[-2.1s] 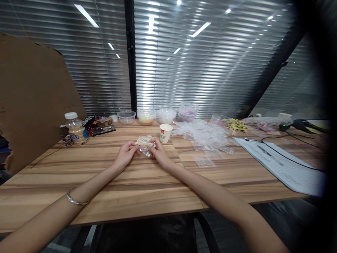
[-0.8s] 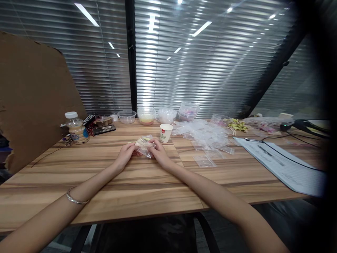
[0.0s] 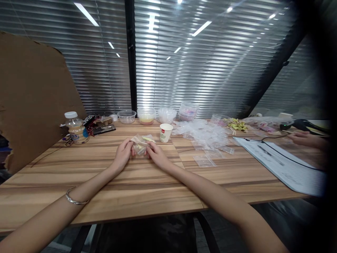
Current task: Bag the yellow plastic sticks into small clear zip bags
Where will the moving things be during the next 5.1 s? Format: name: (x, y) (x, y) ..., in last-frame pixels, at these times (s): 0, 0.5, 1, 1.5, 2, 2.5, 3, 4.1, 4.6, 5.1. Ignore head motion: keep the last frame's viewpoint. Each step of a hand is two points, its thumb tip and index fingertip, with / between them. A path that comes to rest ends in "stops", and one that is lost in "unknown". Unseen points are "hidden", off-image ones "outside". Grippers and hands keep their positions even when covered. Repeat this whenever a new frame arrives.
left hand: (134, 141)/(136, 146) (145, 151)/(143, 155) (141, 151)/(141, 155) (142, 153)/(141, 158) (144, 152)/(145, 157) (145, 154)/(145, 157) (145, 155)/(145, 157) (144, 150)/(145, 153) (140, 147)/(139, 152) (139, 148)/(139, 151)
right hand: (148, 147)/(144, 146) (149, 147)/(148, 151) (146, 148)/(146, 153) (148, 151)/(147, 156) (146, 149)/(145, 155) (148, 154)/(147, 158) (148, 154)/(147, 159) (146, 148)/(145, 155) (147, 147)/(147, 151) (147, 147)/(145, 150)

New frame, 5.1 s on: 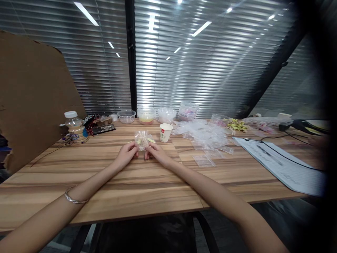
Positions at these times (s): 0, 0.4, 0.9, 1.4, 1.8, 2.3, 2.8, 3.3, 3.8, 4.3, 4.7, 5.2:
small clear zip bag with pale yellow sticks: (142, 141) (142, 141) (140, 142) (143, 146) (145, 149) (144, 152) (143, 147) (146, 143) (144, 145) stops
left hand: (139, 148)/(139, 151) (143, 149)/(143, 146) (142, 148)/(141, 143) (143, 153)/(144, 149) (146, 155)/(146, 152) (147, 155)/(146, 150) (145, 153)/(146, 147) (146, 154)/(148, 154) (142, 153)/(143, 155) (144, 152)/(145, 153) (142, 152)/(143, 155) (143, 151)/(143, 156)
right hand: (147, 146)/(145, 150) (146, 149)/(146, 155) (144, 149)/(144, 156) (145, 153)/(148, 157) (149, 144)/(149, 149) (149, 144)/(151, 150) (145, 148)/(146, 147) (150, 142)/(151, 143) (148, 144)/(148, 144) (145, 148)/(144, 147) (145, 149)/(144, 149) (144, 150)/(143, 150)

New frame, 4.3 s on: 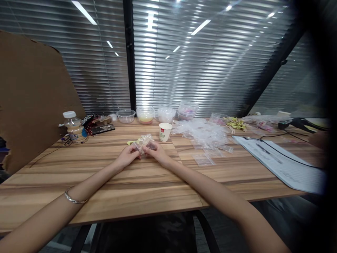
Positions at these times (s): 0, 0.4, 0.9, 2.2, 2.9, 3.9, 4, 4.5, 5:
left hand: (143, 151)/(144, 152) (142, 152)/(143, 154) (142, 150)/(142, 155) (143, 151)/(141, 155) (143, 150)/(144, 152) (143, 151)/(144, 148) (143, 151)/(141, 146) (142, 151)/(144, 143) (141, 149)/(140, 142)
right hand: (145, 147)/(144, 146) (144, 148)/(144, 149) (144, 149)/(143, 150) (148, 145)/(151, 142) (147, 145)/(145, 149) (146, 147)/(145, 150) stops

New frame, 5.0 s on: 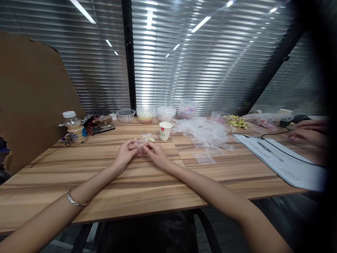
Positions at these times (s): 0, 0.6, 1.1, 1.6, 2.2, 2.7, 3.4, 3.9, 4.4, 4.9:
small clear zip bag with pale yellow sticks: (143, 143) (145, 143) (145, 144) (149, 140) (147, 141) (145, 142) (140, 138) (140, 142) stops
left hand: (141, 148)/(140, 142) (143, 151)/(143, 147) (146, 153)/(146, 150) (142, 145)/(145, 144) (145, 150)/(145, 148) (144, 150)/(143, 149) (140, 146)/(141, 146) (144, 148)/(145, 150) (144, 149)/(145, 150) (143, 149)/(142, 151)
right hand: (146, 147)/(143, 151) (144, 148)/(143, 145) (144, 147)/(144, 149) (149, 142)/(148, 141) (146, 145)/(145, 144) (145, 146)/(143, 143) (146, 146)/(146, 148) (148, 146)/(148, 149) stops

